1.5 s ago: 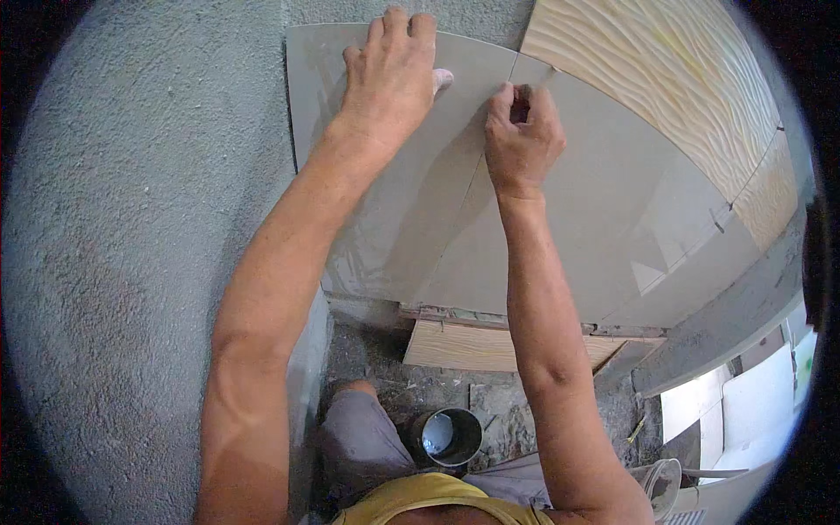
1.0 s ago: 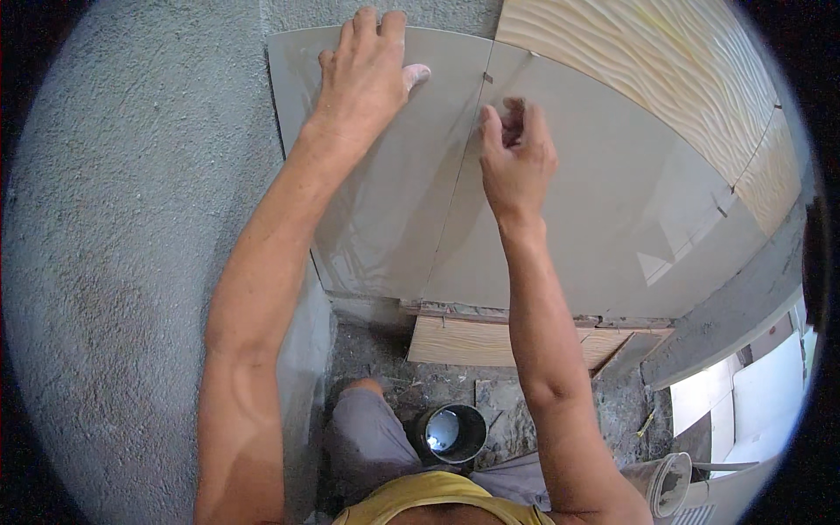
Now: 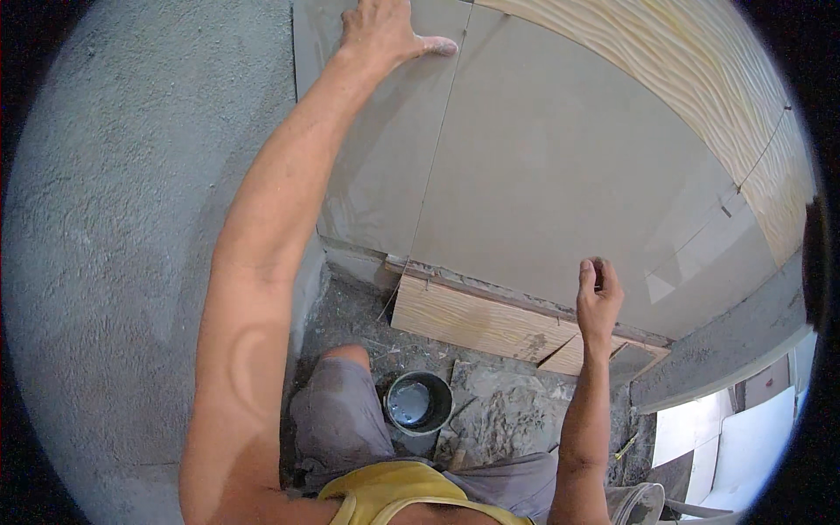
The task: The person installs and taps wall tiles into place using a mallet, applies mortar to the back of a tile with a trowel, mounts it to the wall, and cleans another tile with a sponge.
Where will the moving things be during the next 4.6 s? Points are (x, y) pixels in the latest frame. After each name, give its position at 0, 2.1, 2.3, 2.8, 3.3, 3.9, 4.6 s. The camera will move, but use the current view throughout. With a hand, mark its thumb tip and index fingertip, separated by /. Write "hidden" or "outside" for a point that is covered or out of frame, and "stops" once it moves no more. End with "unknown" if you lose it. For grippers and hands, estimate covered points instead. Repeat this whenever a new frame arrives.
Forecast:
rubber mallet with orange handle: hidden outside (594, 492) (415, 261) (368, 227) (362, 204) (377, 183)
left hand: (447, 49)/outside (419, 26)/outside (430, 34)/outside (458, 49)/outside (456, 48)/outside (457, 47)/outside (440, 59)/outside
right hand: (589, 261)/(587, 265) outside (575, 493)/(579, 496) (435, 284)/(448, 271) (388, 247)/(401, 235) (381, 227)/(399, 220) (393, 208)/(414, 204)

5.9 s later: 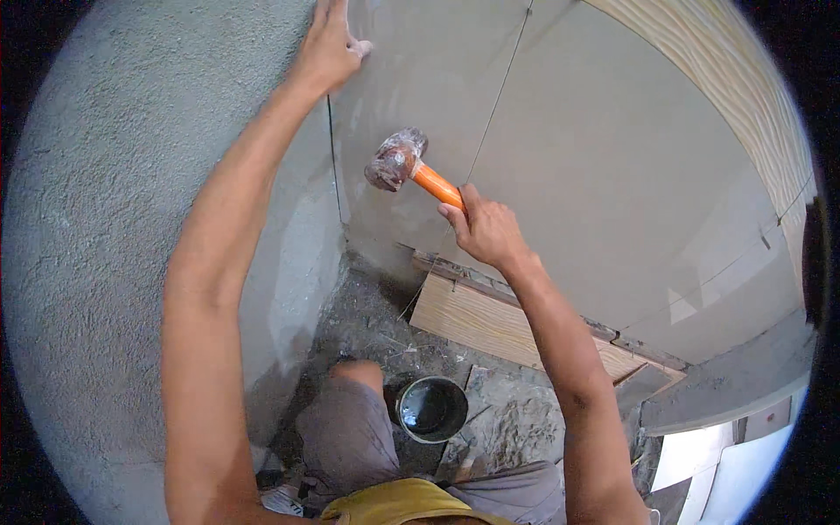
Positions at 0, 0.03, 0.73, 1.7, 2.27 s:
rubber mallet with orange handle: (425, 176) (426, 176) (424, 178) (404, 204) (375, 205)
left hand: (360, 43)/outside (365, 42)/outside (366, 15)/outside outside outside
right hand: (445, 206)/(466, 204) (445, 206)/(465, 204) (443, 208)/(463, 204) (426, 230)/(445, 222) (397, 229)/(413, 220)

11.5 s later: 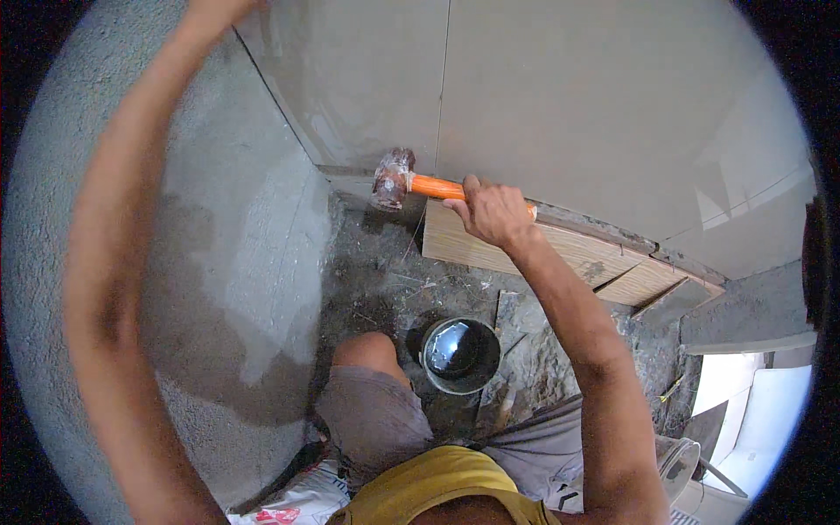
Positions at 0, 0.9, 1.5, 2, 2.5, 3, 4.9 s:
rubber mallet with orange handle: (428, 185) (426, 222) (425, 217) (438, 185) (456, 184) (452, 111) (534, 496)
right hand: (448, 201)/(475, 193) (455, 223)/(474, 208) (454, 224)/(476, 206) (462, 202)/(488, 192) (478, 200)/(505, 190) (481, 142)/(511, 126) (518, 499)/(516, 503)

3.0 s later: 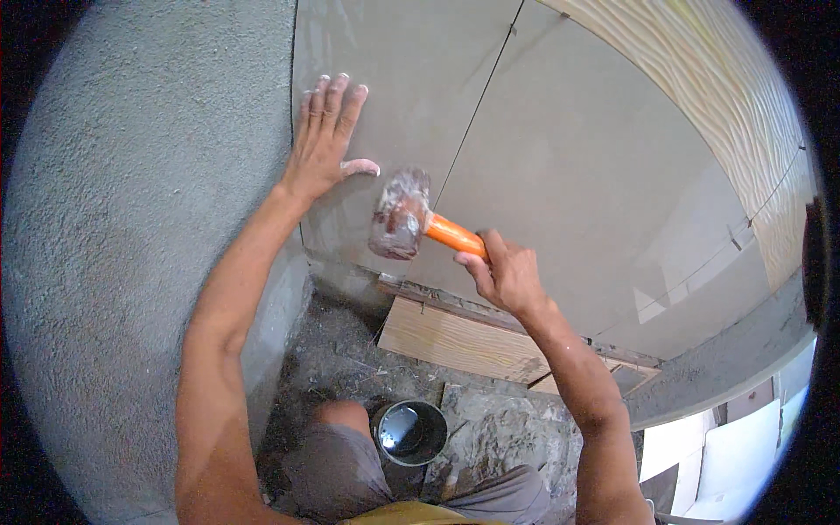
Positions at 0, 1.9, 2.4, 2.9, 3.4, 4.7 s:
rubber mallet with orange handle: (440, 230) outside hidden hidden hidden hidden
left hand: (369, 160)/(367, 92) (328, 61)/(317, 47) (363, 237)/(360, 229) (294, 332)/(297, 340) (315, 382)/(312, 375) (340, 343)/(343, 335)
right hand: (458, 257)/(479, 246) outside outside (473, 427)/(478, 423) (456, 433)/(457, 435) (456, 422)/(460, 416)

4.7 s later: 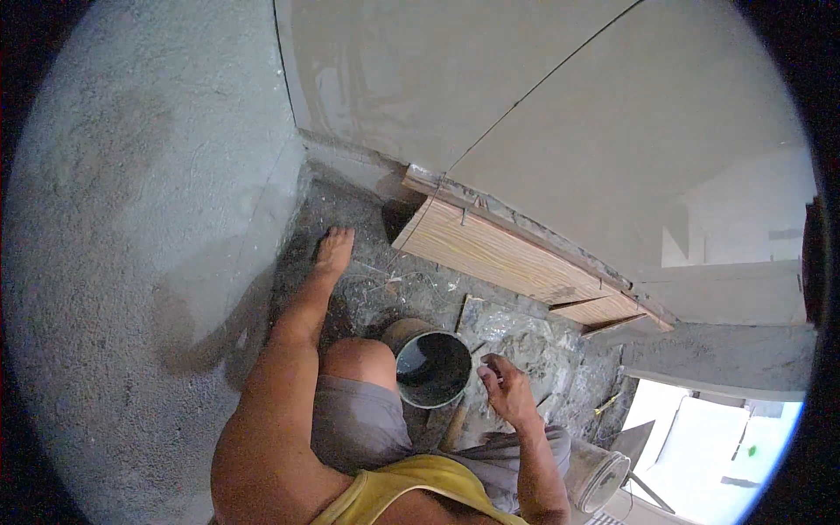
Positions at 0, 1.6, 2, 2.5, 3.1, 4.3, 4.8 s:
left hand: (344, 241)/(348, 231) (383, 303)/(382, 300) (419, 319)/(398, 312) (409, 301)/(396, 302) (396, 288)/(388, 310) (343, 285)/(343, 276) (388, 282)/(397, 273)
right hand: (484, 369)/(488, 359) (401, 286)/(399, 303) (437, 294)/(425, 311) (439, 283)/(421, 307) (427, 298)/(430, 292) (491, 366)/(490, 368) (507, 388)/(509, 388)

